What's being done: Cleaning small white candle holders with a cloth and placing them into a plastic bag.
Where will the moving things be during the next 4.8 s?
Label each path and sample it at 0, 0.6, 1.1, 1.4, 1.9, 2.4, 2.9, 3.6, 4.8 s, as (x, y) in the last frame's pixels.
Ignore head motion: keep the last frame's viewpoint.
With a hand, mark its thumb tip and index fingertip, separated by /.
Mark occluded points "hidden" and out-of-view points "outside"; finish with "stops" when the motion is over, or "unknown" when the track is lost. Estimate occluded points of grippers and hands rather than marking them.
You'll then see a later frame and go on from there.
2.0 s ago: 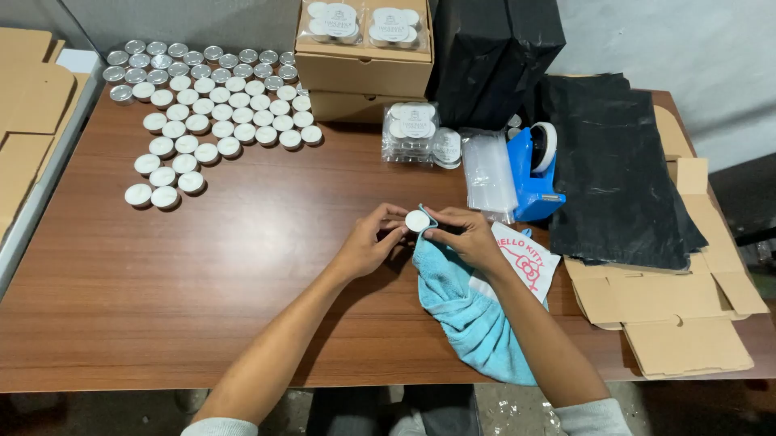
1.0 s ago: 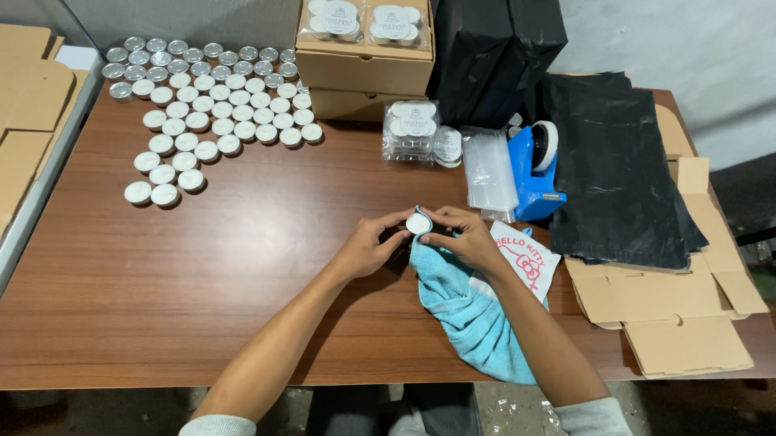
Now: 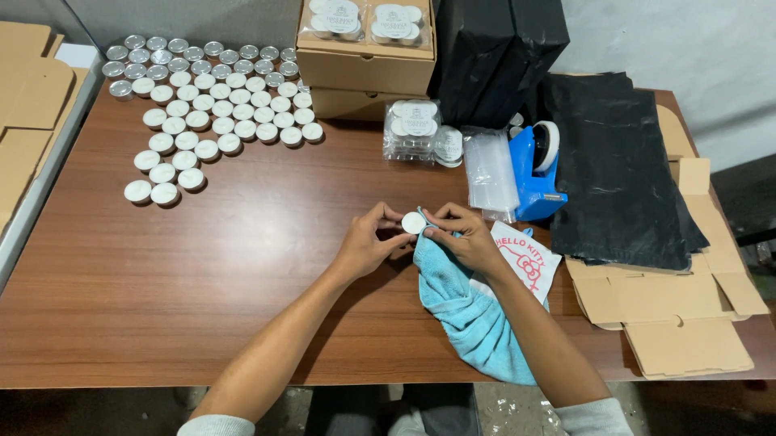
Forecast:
left hand: (412, 237)/(402, 222) (415, 239)/(418, 218) (413, 238)/(412, 219) (413, 239)/(412, 216) (413, 238)/(415, 215) (412, 237)/(418, 211) (407, 231)/(411, 208) (412, 236)/(417, 212) (420, 238)/(420, 209)

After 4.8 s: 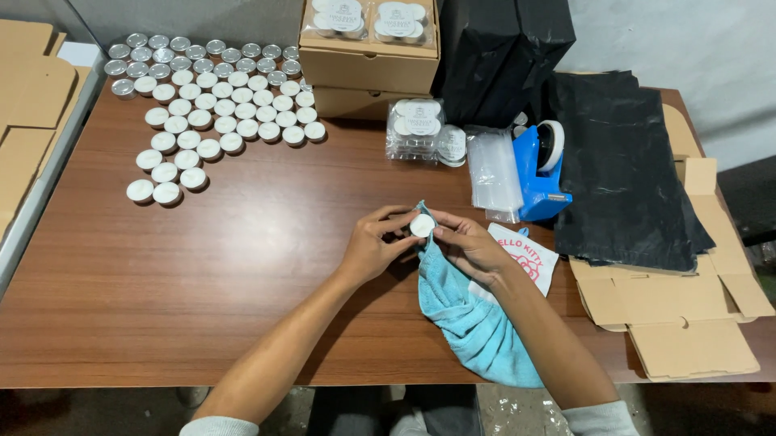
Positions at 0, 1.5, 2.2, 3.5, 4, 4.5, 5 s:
white tealight candle: (422, 225) (421, 226) (419, 226) (418, 227) (420, 228) (418, 223) (402, 216)
left hand: (422, 238)/(422, 209) (420, 240)/(420, 214) (419, 240)/(419, 214) (420, 240)/(419, 214) (419, 240)/(418, 213) (420, 238)/(417, 209) (400, 231)/(394, 209)
right hand: (432, 230)/(419, 209) (427, 225)/(424, 222) (427, 226)/(426, 222) (424, 228)/(419, 213) (429, 228)/(419, 210) (425, 221)/(423, 213) (433, 212)/(435, 201)

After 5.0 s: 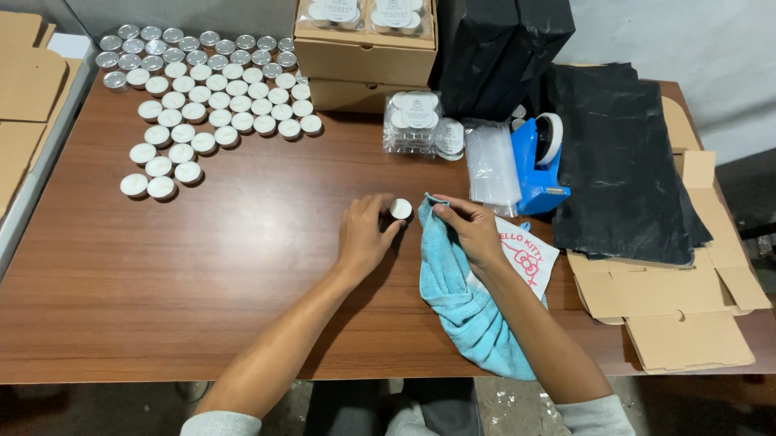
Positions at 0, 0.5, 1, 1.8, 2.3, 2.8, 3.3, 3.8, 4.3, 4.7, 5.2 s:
white tealight candle: (400, 210) (407, 160) stops
white tealight candle: (188, 172) (188, 172) (188, 172) (283, 171) (391, 209) (412, 212) (414, 217) stops
left hand: (398, 224)/(392, 203) (404, 224)/(393, 192) (307, 167)/(282, 152) (332, 189)/(296, 158) (400, 225)/(388, 190) (411, 227)/(404, 206) (412, 230)/(407, 206) (411, 233)/(410, 208) stops
right hand: (431, 206)/(433, 195) (429, 207)/(431, 196) (428, 207)/(428, 197) (427, 210)/(427, 198) (429, 211)/(428, 197) (422, 215)/(419, 196) (420, 229)/(415, 199) (420, 231)/(413, 202) (418, 240)/(414, 210) (418, 236)/(414, 214) (420, 239)/(418, 205)

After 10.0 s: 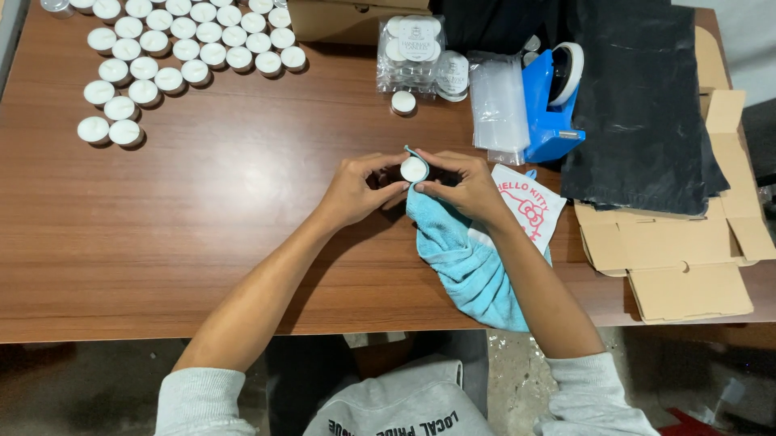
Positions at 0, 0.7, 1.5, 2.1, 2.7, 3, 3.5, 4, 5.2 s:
left hand: (407, 185)/(410, 158) (404, 177)/(400, 152) (405, 176)/(408, 150) (404, 172)/(404, 154) (400, 171)/(412, 149) (397, 167)/(404, 147) (403, 176)/(410, 151) (401, 174)/(407, 150) (402, 176)/(406, 137)
right hand: (412, 188)/(413, 149) (424, 173)/(421, 151) (422, 174)/(418, 156) (420, 173)/(417, 152) (414, 180)/(412, 145) (421, 170)/(417, 149) (413, 179)/(413, 147) stops

